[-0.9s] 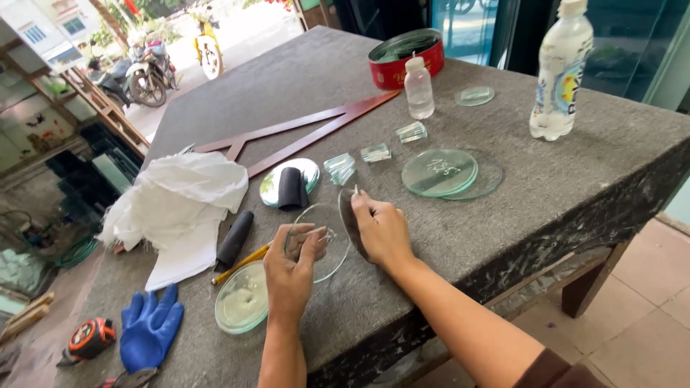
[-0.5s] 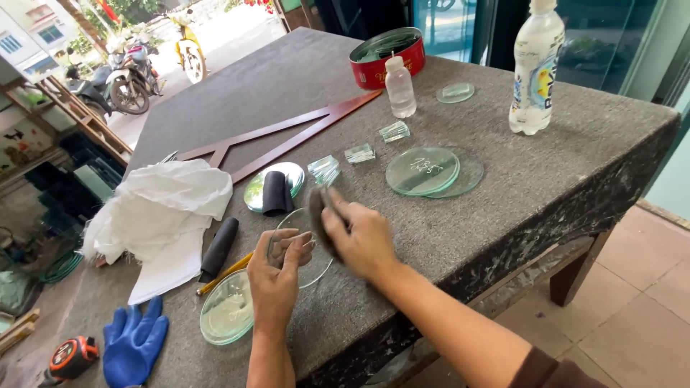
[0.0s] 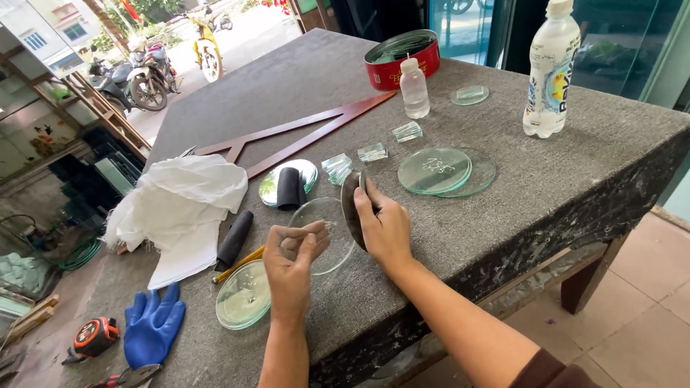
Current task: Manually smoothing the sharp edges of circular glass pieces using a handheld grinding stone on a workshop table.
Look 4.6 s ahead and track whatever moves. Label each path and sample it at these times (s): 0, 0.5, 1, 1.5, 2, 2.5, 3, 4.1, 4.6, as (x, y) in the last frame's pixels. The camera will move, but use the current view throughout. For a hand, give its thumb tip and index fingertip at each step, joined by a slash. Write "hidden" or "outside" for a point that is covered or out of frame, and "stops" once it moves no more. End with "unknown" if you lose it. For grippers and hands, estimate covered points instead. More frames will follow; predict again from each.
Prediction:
clear round glass disc: (320, 235) (318, 241) (314, 244) (313, 239) (315, 242) (322, 241) (263, 264) (246, 292) (235, 315)
grey grinding stone with dark abrasive disc: (355, 208) (346, 209) (321, 221) (353, 211) (372, 223) (358, 258) (389, 202) (380, 214) (455, 207)
left hand: (312, 236)/(306, 237) (321, 236)/(314, 213) (317, 236)/(313, 218) (307, 233)/(298, 219) (298, 234)/(284, 219) (305, 229)/(293, 216) (251, 248)/(237, 234) (225, 275)/(199, 279) (314, 363)/(268, 322)
right hand: (358, 192)/(361, 181) (340, 203)/(346, 187) (320, 231)/(327, 199) (353, 188)/(358, 185) (376, 228)/(365, 198) (365, 262)/(349, 226) (383, 200)/(387, 172) (377, 214)/(378, 187) (462, 174)/(444, 182)

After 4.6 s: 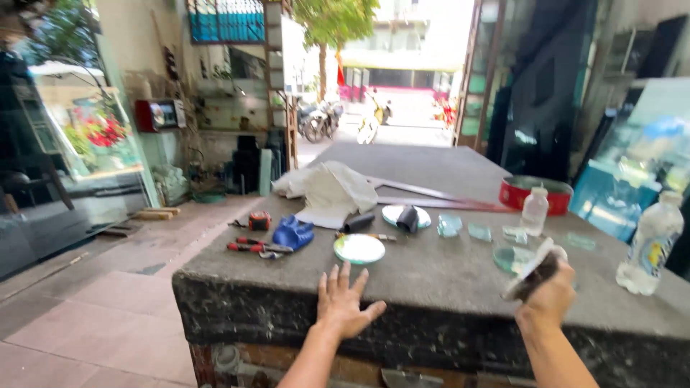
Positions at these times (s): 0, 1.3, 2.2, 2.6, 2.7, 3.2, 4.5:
grey grinding stone with dark abrasive disc: (534, 272) (466, 277) outside outside outside outside outside
large labelled plastic water bottle: (651, 245) (651, 245) (651, 245) (651, 245) (640, 243) outside outside
left hand: (384, 307)/(364, 272) (374, 329)/(367, 280) (548, 278)/(525, 246) (660, 267)/(599, 226) (653, 267)/(610, 234) outside/(684, 308) outside
right hand: (549, 251)/(533, 252) (452, 274)/(472, 268) outside outside outside outside outside

